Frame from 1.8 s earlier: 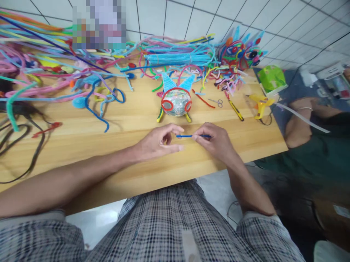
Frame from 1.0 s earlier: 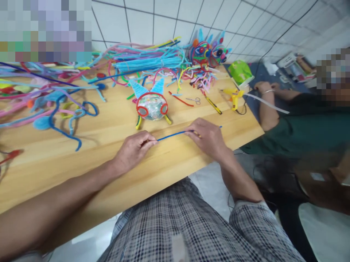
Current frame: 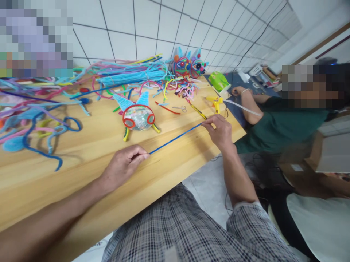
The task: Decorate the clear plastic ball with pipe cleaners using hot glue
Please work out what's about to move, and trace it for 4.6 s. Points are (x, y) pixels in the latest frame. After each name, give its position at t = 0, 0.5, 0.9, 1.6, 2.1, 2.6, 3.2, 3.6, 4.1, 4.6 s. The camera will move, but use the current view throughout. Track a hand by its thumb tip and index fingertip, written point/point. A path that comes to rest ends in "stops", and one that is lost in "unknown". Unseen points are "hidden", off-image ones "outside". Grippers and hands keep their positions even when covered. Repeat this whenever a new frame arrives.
short dark blue pipe cleaner: (177, 138) (165, 150) (165, 149) (164, 146) (167, 147) (167, 145) (171, 141) stops
left hand: (148, 154)/(145, 160) (150, 156)/(148, 161) (149, 154)/(148, 159) (144, 152)/(148, 154) (145, 152)/(146, 157) (144, 152)/(144, 157) (134, 140)/(124, 135) (142, 131)/(129, 110) (141, 131)/(128, 110) (144, 133)/(132, 110)
right hand: (201, 122)/(202, 125) (159, 154)/(154, 149) (154, 151)/(152, 154) (153, 148)/(153, 150) (155, 148)/(153, 150) (157, 144)/(157, 149) (161, 135)/(159, 130) (149, 131)/(150, 114) (195, 112)/(199, 111) (209, 103)/(213, 106)

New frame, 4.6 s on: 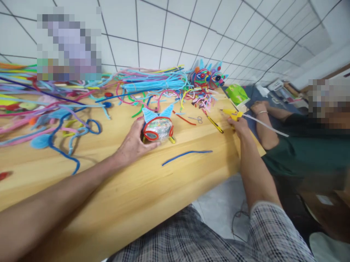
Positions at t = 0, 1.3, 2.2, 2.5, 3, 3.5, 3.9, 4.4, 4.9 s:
yellow hot glue gun: (234, 116) (195, 125) (191, 131) stops
left hand: (160, 142)/(151, 118) (169, 140)/(161, 114) (170, 141)/(163, 116) stops
right hand: (228, 117)/(231, 120) (190, 128)/(187, 119) (190, 130)/(184, 123) (190, 130)/(184, 123) (192, 130)/(184, 122) (192, 131)/(185, 123) stops

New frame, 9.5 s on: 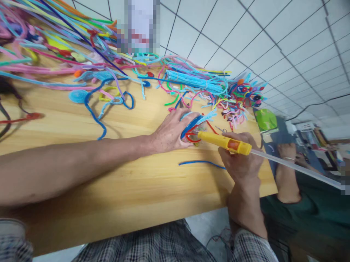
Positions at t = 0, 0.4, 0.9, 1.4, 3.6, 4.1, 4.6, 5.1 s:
yellow hot glue gun: (227, 143) (229, 143) (230, 142) (230, 142) (264, 136) (230, 140) stops
right hand: (225, 142)/(221, 135) (226, 142)/(221, 135) (226, 143)/(222, 134) (226, 142)/(221, 134) (247, 136)/(250, 139) (228, 141)/(227, 134) stops

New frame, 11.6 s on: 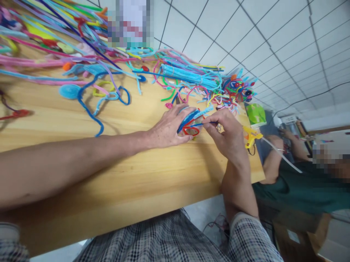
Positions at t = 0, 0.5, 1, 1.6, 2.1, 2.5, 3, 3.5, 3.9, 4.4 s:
short dark blue pipe cleaner: (206, 124) (202, 123) (200, 122) (201, 120) (201, 120) (199, 119) (196, 121) hidden hidden hidden
left hand: (190, 136)/(197, 110) (190, 136)/(197, 110) (190, 129)/(197, 110) (189, 127)/(197, 111) (189, 127)/(197, 112) (189, 126)/(197, 113) (188, 126)/(196, 112) (190, 126)/(196, 111) (190, 126)/(197, 111) (187, 126)/(196, 110)
right hand: (204, 123)/(201, 124) (200, 123)/(197, 123) (200, 121)/(197, 122) (202, 119)/(200, 119) (201, 119)/(199, 119) (200, 121)/(196, 119) (193, 133)/(195, 119) (189, 137)/(191, 121) (189, 137)/(192, 120) (187, 138)/(195, 119)

